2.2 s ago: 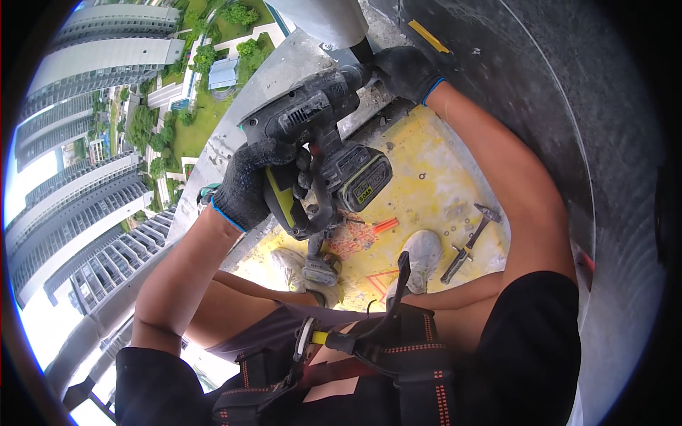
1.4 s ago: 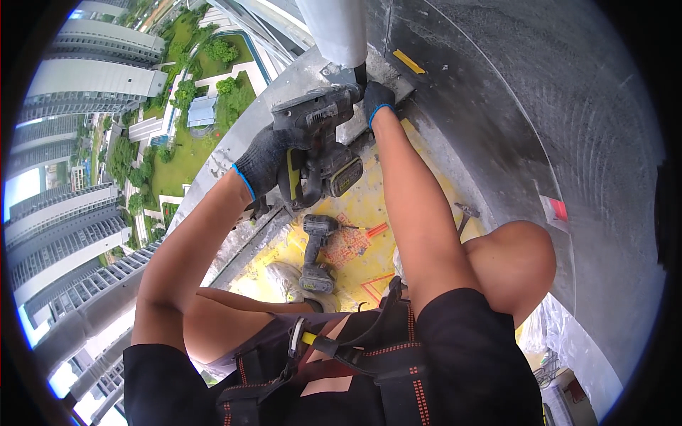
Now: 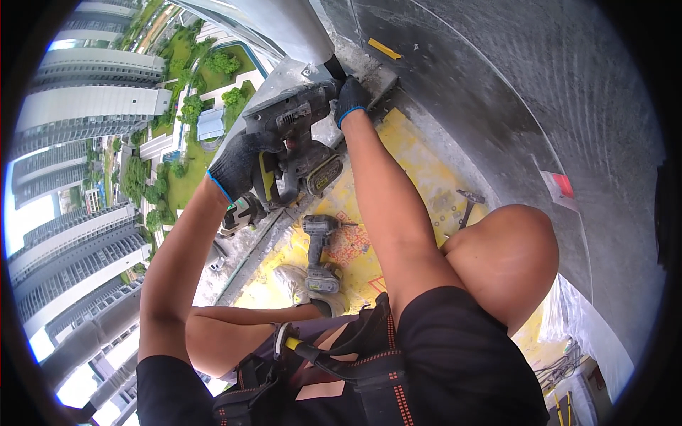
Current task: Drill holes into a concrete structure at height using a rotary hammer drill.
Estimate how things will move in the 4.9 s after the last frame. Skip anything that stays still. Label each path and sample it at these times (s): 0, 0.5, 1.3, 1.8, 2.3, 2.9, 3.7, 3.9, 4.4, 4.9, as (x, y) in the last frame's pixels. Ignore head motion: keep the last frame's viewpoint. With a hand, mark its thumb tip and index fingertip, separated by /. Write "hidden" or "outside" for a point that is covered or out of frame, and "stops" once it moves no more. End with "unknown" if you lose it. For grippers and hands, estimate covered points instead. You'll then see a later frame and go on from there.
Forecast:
gray and lime rotary hammer drill: (292, 120) (268, 133) (290, 121) (295, 119) (285, 122) (271, 129) (287, 121) (286, 117) (280, 121) (289, 118)
left hand: (276, 143)/(284, 140) (269, 149)/(277, 142) (280, 146)/(285, 133) (284, 146)/(291, 135) (276, 144)/(283, 136) (263, 154)/(266, 148) (275, 148)/(280, 138) (274, 147)/(279, 133) (268, 151)/(272, 138) (278, 143)/(285, 131)
right hand: (348, 76)/(338, 78) (333, 82)/(325, 84) (344, 78)/(339, 82) (352, 81)/(349, 92) (342, 80)/(338, 86) (326, 86)/(323, 92) (340, 82)/(342, 86) (335, 79)/(338, 87) (341, 79)/(340, 88) (345, 76)/(345, 83)

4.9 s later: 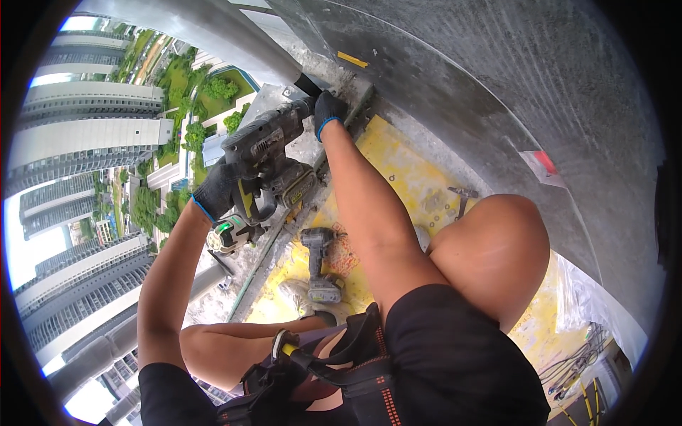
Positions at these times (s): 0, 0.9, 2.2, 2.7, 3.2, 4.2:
gray and lime rotary hammer drill: (264, 142) (265, 140) (360, 191) (365, 183) stops
left hand: (256, 166)/(263, 154) (256, 171)/(260, 157) (354, 203)/(367, 198) (332, 133)/(322, 141) (317, 98)/(317, 111) (321, 243)/(306, 237)
right hand: (320, 94)/(322, 100) (318, 103)/(321, 102) (318, 93)/(316, 102) (270, 70)/(284, 47) (256, 61)/(261, 37) (274, 44)/(282, 10)

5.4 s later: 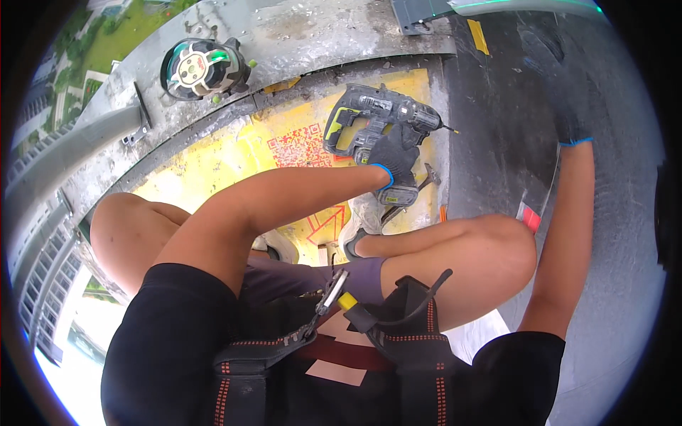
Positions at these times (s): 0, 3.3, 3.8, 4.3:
small gray cordless impact driver: (405, 147) (426, 199) stops
teal and white laser level: (204, 69) (209, 63) (212, 60) (358, 26)
left hand: (414, 149)/(403, 137) (249, 82)/(246, 90) (208, 82)/(213, 30) (360, 60)/(426, 18)

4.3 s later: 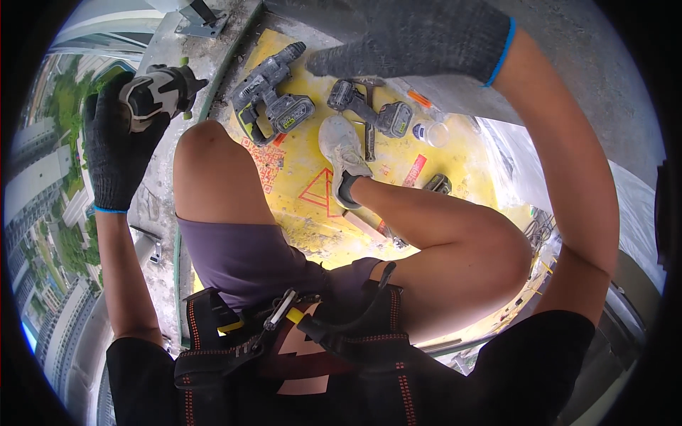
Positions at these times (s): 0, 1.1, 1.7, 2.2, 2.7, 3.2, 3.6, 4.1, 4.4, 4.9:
teal and white laser level: (152, 94) (474, 143) hidden hidden hidden (477, 164) stops
left hand: (154, 111)/(134, 72) (118, 13)/(117, 19) unknown
right hand: (335, 27)/outside (501, 153)/(507, 153) (559, 92)/(563, 80) unknown

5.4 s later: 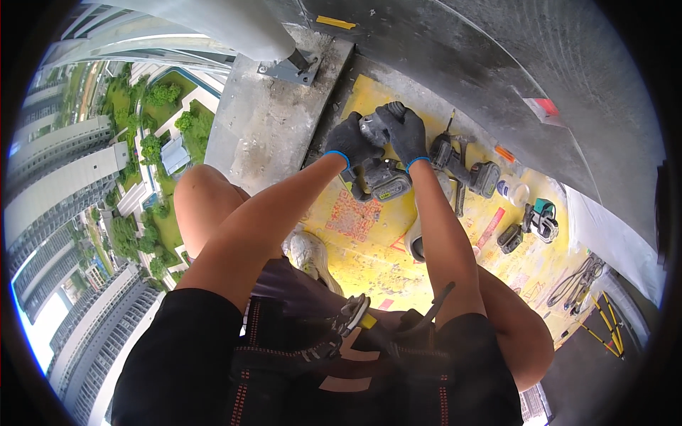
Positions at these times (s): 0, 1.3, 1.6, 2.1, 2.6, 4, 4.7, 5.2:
gray and lime rotary hammer drill: (373, 138) (327, 134) (331, 130) (347, 149) (348, 138) (279, 113) (264, 118) (267, 113)
left hand: (379, 155)/(357, 131) (349, 145)/(342, 128) (352, 141)/(344, 121) (361, 155)/(348, 125) (358, 152)/(343, 125) (275, 145)/(261, 126) (262, 153)/(242, 120) (231, 144)/(253, 106)
right hand: (377, 116)/(384, 118) (305, 132)/(313, 116) (309, 130)/(316, 111) (327, 147)/(333, 126) (330, 138)/(341, 123) (323, 57)/(325, 69) (307, 64)/(304, 73) (305, 68)/(306, 80)

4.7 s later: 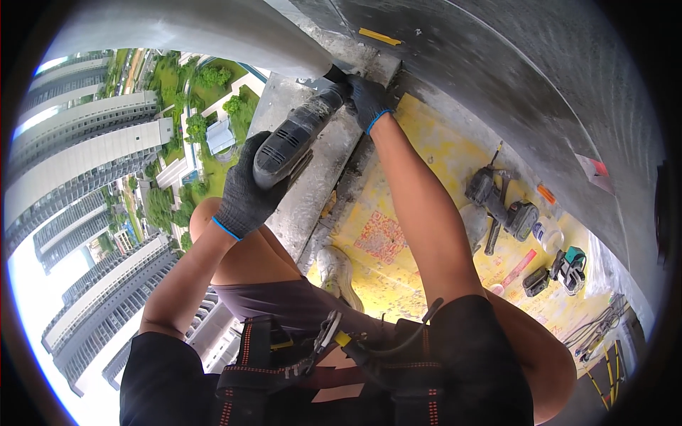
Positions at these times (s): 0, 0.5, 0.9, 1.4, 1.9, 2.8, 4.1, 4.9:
left hand: (290, 173)/(272, 137) (259, 161)/(283, 125) (300, 182)/(279, 142) (278, 176)/(269, 136) (297, 179)/(290, 161) (299, 177)/(286, 151) (297, 177)/(283, 155) (310, 176)/(291, 143)

